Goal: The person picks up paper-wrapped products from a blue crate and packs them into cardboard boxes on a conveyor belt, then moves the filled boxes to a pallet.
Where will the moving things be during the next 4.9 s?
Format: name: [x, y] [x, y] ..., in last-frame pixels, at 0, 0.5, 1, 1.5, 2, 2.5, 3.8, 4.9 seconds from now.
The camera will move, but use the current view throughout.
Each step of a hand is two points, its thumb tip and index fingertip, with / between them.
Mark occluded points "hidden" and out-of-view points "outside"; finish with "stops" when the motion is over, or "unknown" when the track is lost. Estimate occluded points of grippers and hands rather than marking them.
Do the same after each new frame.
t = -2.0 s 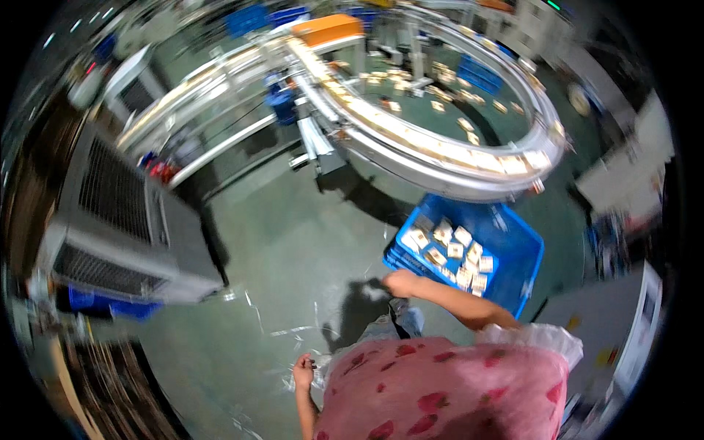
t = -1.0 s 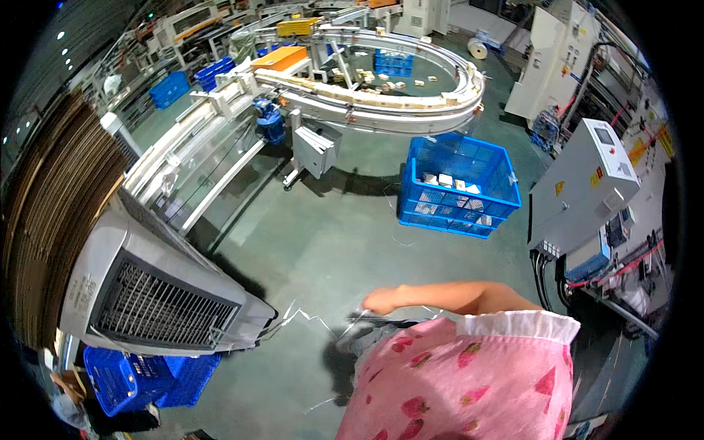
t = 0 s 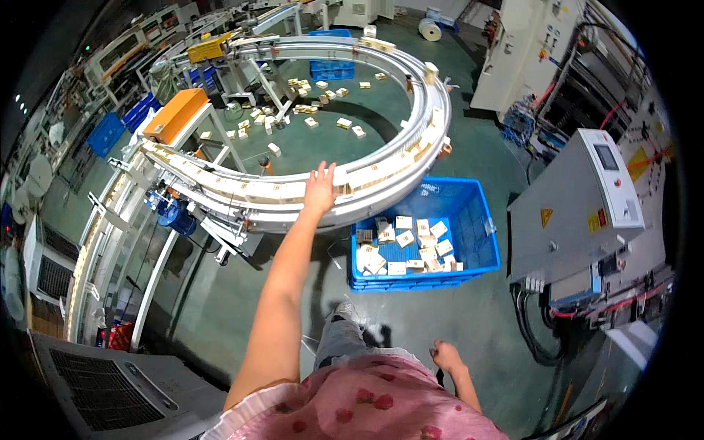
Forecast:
left hand: [334, 196]/[332, 168] [336, 175]/[321, 160] [362, 265]/[361, 252] [372, 341]/[367, 333] [371, 400]/[367, 395] [371, 393]/[370, 388] [475, 316]/[475, 311] [482, 288]/[478, 283]
right hand: [432, 352]/[435, 349] [438, 327]/[441, 324] [433, 166]/[426, 160] [440, 152]/[435, 150] [437, 287]/[430, 284] [471, 327]/[466, 325] [521, 291]/[519, 290] [523, 263]/[520, 263]

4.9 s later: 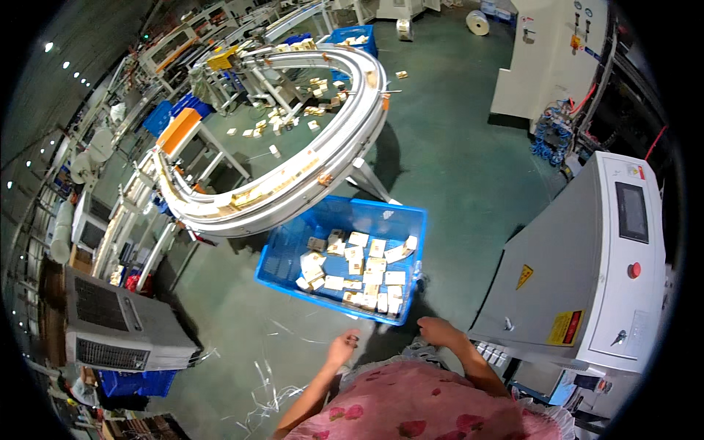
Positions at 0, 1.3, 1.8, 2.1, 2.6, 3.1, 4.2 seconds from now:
paper-wrapped tissue pack: hidden [270, 191] [307, 179] hidden hidden hidden hidden
left hand: [355, 335]/[357, 328] [340, 147]/[327, 138] [315, 185]/[305, 172] [375, 291]/[364, 281] [397, 409]/[390, 406] [307, 427]/[303, 423] [223, 426]/[221, 421]
right hand: [425, 331]/[425, 328] [489, 203]/[494, 203] [457, 186]/[454, 187] [447, 214]/[444, 217] [385, 329]/[383, 333] [324, 357]/[322, 358] [323, 353]/[324, 348]

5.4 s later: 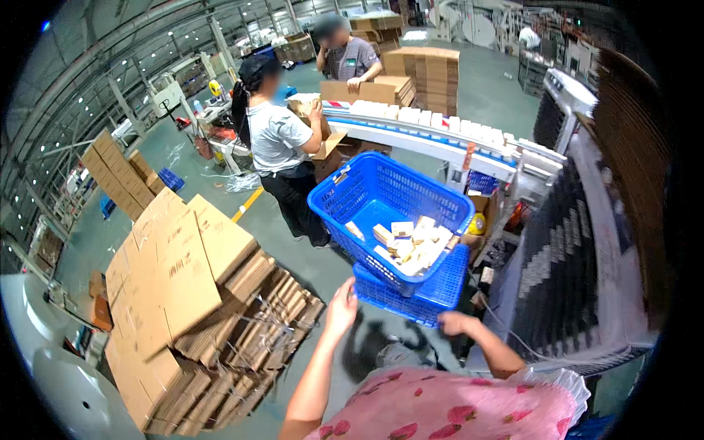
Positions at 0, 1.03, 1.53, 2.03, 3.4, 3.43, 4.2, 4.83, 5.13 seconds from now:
filled cardboard box: [328, 152] [328, 152] [328, 152] [328, 152] [318, 160] [319, 161] [325, 164] [322, 168] [323, 170]
left hand: [356, 290]/[353, 274] [317, 134]/[322, 126] [316, 151]/[324, 151] [315, 156]/[321, 158] [282, 150]/[283, 147] [283, 149]/[284, 145] [297, 163]/[305, 168] [304, 158]/[306, 158] [300, 155]/[304, 158]
right hand: [446, 325]/[441, 320] [479, 190]/[478, 194] [474, 165]/[475, 168] [561, 123]/[572, 130] [345, 171]/[350, 178] [344, 167]/[349, 174] [318, 169]/[320, 171] [347, 134]/[350, 139] [339, 153]/[342, 159]

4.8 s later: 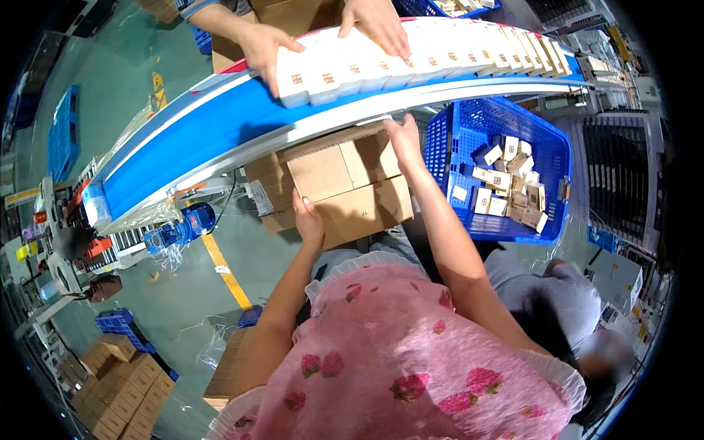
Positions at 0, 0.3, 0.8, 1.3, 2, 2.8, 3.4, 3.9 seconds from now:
filled cardboard box: [349, 185] [342, 180] [353, 179] [367, 176] [352, 179] [353, 180] [333, 207] [281, 268]
left hand: [307, 200]/[296, 189] [294, 202]/[295, 192] [368, 227]/[363, 220] [326, 249]/[317, 236] [250, 210]/[250, 199] [340, 155]/[332, 133] [279, 248]/[272, 246] [243, 270]/[258, 261]
right hand: [392, 122]/[394, 123] [388, 158]/[391, 160] [357, 202]/[353, 195] [401, 179]/[406, 178] [341, 188]/[348, 187] [382, 217]/[390, 216] [339, 201]/[338, 195] [344, 212]/[339, 218]

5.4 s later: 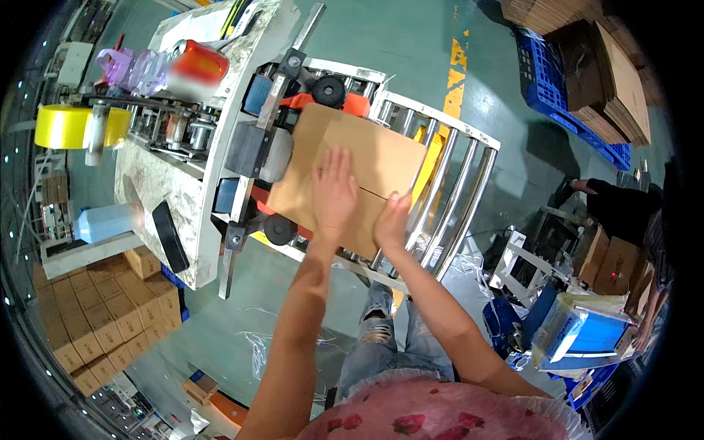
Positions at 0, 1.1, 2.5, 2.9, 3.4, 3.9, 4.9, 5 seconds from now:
empty folding cardboard box: hidden outside [583, 430] [596, 392] [591, 387] [589, 404] [582, 387] [578, 382]
left hand: [356, 178]/[348, 152] [456, 335]/[456, 328] [596, 397]/[604, 387] [583, 386]/[600, 381] [563, 400]/[571, 394] [569, 412]/[568, 415] [567, 389]/[580, 383] [566, 377]/[576, 370]
right hand: [397, 197]/[399, 191] outside unknown

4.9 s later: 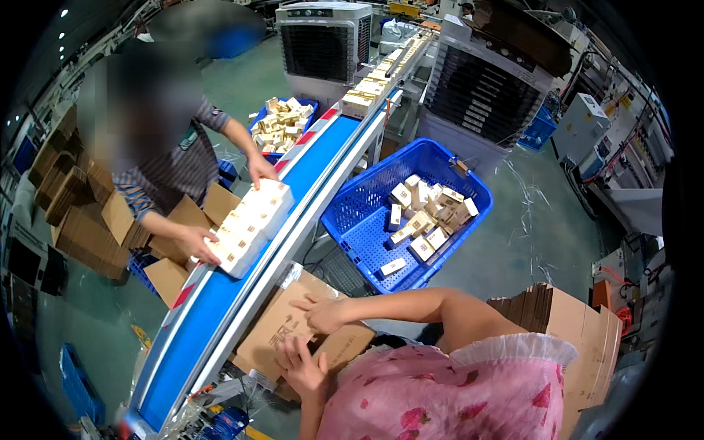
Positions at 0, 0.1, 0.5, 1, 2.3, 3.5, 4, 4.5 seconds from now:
empty folding cardboard box: [303, 335] [296, 343] [275, 386] [301, 327] [311, 340] [301, 302] stops
paper-wrapped tissue pack: [393, 266] [393, 266] [393, 266] [393, 266] [393, 266] [393, 266] [398, 269] [378, 239]
paper-wrapped tissue pack: [421, 249] [421, 249] [421, 249] [421, 249] [421, 249] [421, 249] [418, 255] [401, 254]
left hand: [315, 356]/[296, 341] [291, 364]/[272, 355] [230, 434]/[228, 425] [301, 386]/[309, 373] [285, 383]/[286, 383] [300, 341]/[296, 346] [393, 279]/[395, 265] [380, 251]/[371, 245]
right hand: [302, 326]/[297, 322] [309, 311]/[310, 308] [300, 331]/[310, 328] [322, 391]/[315, 388] [333, 304]/[328, 295] [367, 271]/[369, 273] [418, 266]/[422, 260] [408, 253]/[407, 251]

